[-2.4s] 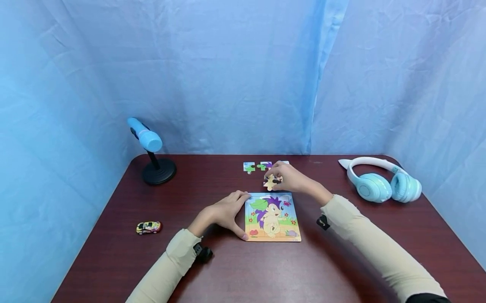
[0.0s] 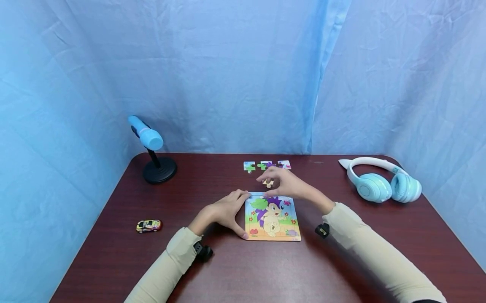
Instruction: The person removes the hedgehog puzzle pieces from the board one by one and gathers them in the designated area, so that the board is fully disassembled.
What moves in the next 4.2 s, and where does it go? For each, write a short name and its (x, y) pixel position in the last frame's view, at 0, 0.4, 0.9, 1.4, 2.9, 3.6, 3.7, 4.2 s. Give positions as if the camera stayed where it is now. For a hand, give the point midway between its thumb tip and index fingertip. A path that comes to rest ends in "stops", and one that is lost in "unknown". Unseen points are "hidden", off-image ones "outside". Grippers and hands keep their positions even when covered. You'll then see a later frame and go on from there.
purple-spines and flower puzzle piece: (256, 215) (256, 215) (256, 215) (256, 214) (257, 214) (258, 191) (257, 185) (254, 179)
right hand: (264, 188) (261, 207) (260, 213) (260, 214) (260, 213) (262, 191) (262, 187) (258, 180)

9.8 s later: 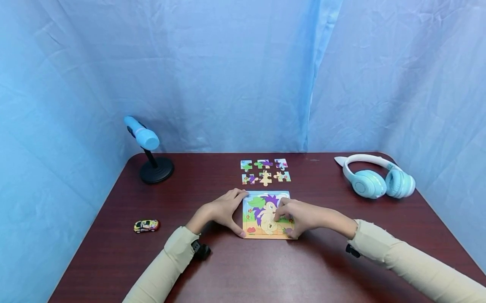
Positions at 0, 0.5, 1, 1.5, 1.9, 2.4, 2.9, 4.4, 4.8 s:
green and orange corner puzzle piece: (284, 226) (285, 226) (285, 226) (285, 226) (285, 225) (286, 225) (287, 224) (285, 189) (285, 190)
hedgehog puzzle board: (269, 215) (269, 215) (269, 215) (269, 215) (269, 215) (269, 215) (268, 214) (270, 225) (270, 225)
right hand: (285, 227) (285, 226) (284, 227) (283, 227) (283, 229) (284, 229) (284, 229) (286, 190) (286, 190)

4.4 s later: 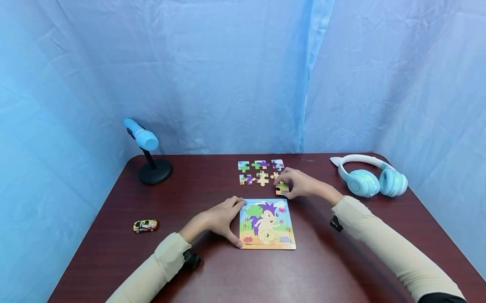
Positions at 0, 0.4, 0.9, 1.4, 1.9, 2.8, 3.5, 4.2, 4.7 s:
right hand: (283, 189) (283, 190) (283, 190) (270, 216) (262, 238) stops

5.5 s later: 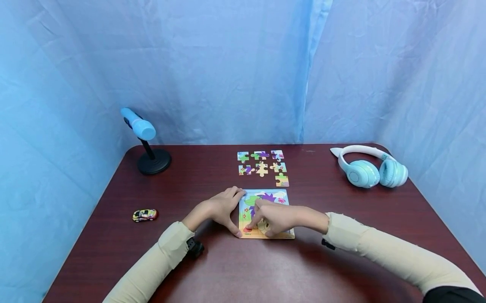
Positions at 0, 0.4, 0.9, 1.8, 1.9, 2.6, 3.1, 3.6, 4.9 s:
cream hedgehog-feet puzzle piece: (262, 227) (264, 227) (266, 226) (265, 225) (265, 225) (264, 189) (262, 180) stops
right hand: (260, 231) (261, 231) (266, 228) (267, 228) (267, 228) (266, 192) (263, 183) stops

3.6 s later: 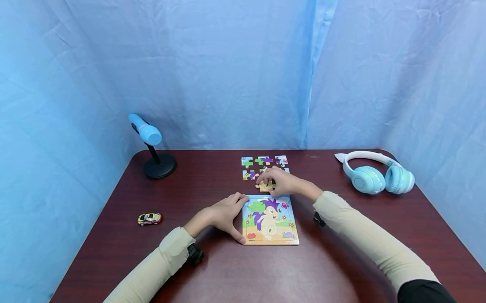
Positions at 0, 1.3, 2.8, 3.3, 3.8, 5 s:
right hand: (267, 188) (267, 186) (267, 219) (261, 230) (259, 233) (257, 232)

